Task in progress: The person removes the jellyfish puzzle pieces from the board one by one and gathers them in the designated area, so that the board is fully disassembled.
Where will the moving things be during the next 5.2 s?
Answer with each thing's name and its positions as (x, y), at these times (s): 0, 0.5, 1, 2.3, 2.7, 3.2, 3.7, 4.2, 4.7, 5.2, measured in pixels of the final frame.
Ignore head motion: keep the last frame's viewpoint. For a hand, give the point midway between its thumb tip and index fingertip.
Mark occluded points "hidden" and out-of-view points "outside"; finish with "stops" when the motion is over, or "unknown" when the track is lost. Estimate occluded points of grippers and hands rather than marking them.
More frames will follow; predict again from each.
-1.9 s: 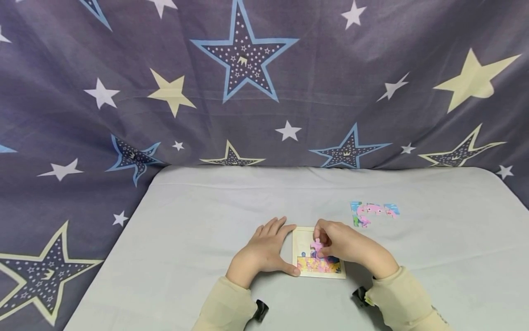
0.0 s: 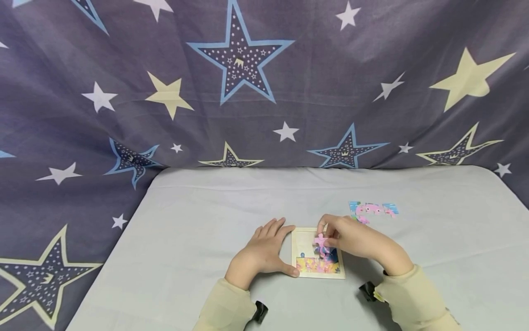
pink and purple puzzle piece: (322, 243) (336, 235) (349, 228) (377, 216) (376, 219) stops
right hand: (316, 238) (330, 230) (343, 222) (372, 212) (371, 214) (371, 215) (373, 212) (354, 211) (333, 224) (321, 243)

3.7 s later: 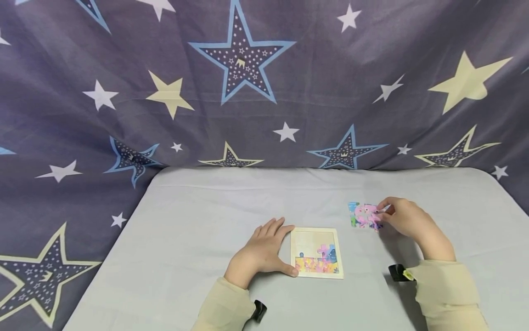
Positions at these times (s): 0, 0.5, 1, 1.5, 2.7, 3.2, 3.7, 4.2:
right hand: (372, 213) (353, 211) (332, 224) (320, 243) (322, 251) (322, 253) (323, 250) (328, 245)

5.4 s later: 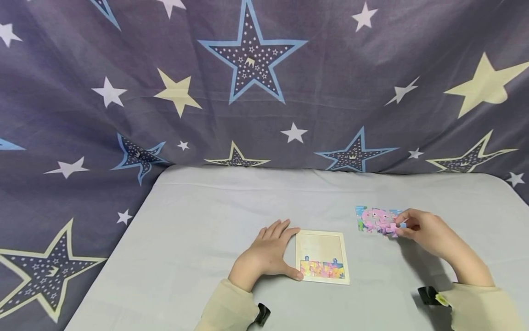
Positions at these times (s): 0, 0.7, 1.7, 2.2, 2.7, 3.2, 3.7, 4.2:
right hand: (389, 228) (395, 225) (393, 227) (379, 225) (344, 232) (319, 249) (307, 260) (304, 264)

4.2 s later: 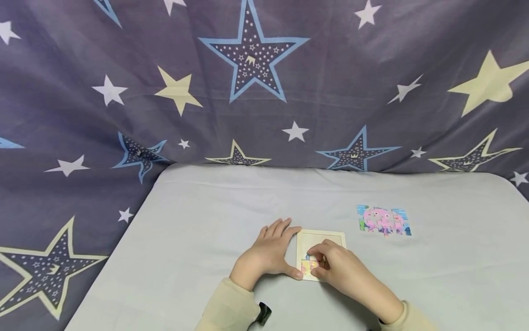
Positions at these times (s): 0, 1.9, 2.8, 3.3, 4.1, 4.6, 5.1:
yellow corner puzzle piece with blue tab: (308, 266) (311, 266) (334, 251) (358, 239) (369, 241) stops
right hand: (305, 264) (309, 259) (330, 243) (353, 231) (365, 234) (363, 234) (354, 233)

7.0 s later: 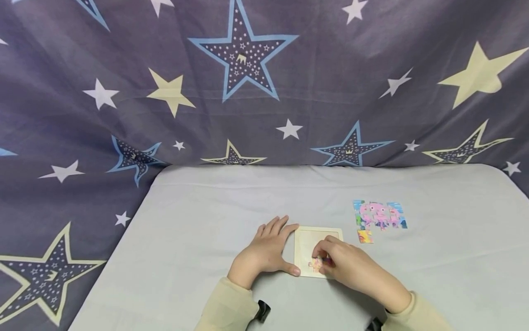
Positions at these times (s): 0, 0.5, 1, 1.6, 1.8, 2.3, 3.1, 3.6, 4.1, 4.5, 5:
orange and pink edge puzzle piece: (318, 265) (318, 264) (319, 264) (318, 266) (317, 265) (327, 255) (355, 234) (371, 231) (385, 231) (384, 236) (382, 236)
right hand: (313, 262) (312, 264) (313, 262) (311, 264) (311, 265) (322, 252) (348, 233) (367, 228) (379, 229) (377, 234) (375, 234)

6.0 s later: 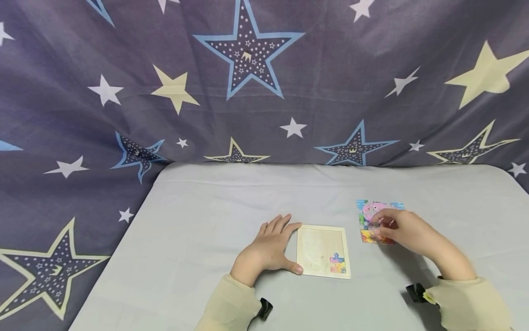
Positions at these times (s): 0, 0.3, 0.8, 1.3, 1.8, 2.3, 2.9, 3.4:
right hand: (365, 228) (347, 236) (330, 251) (326, 261) stops

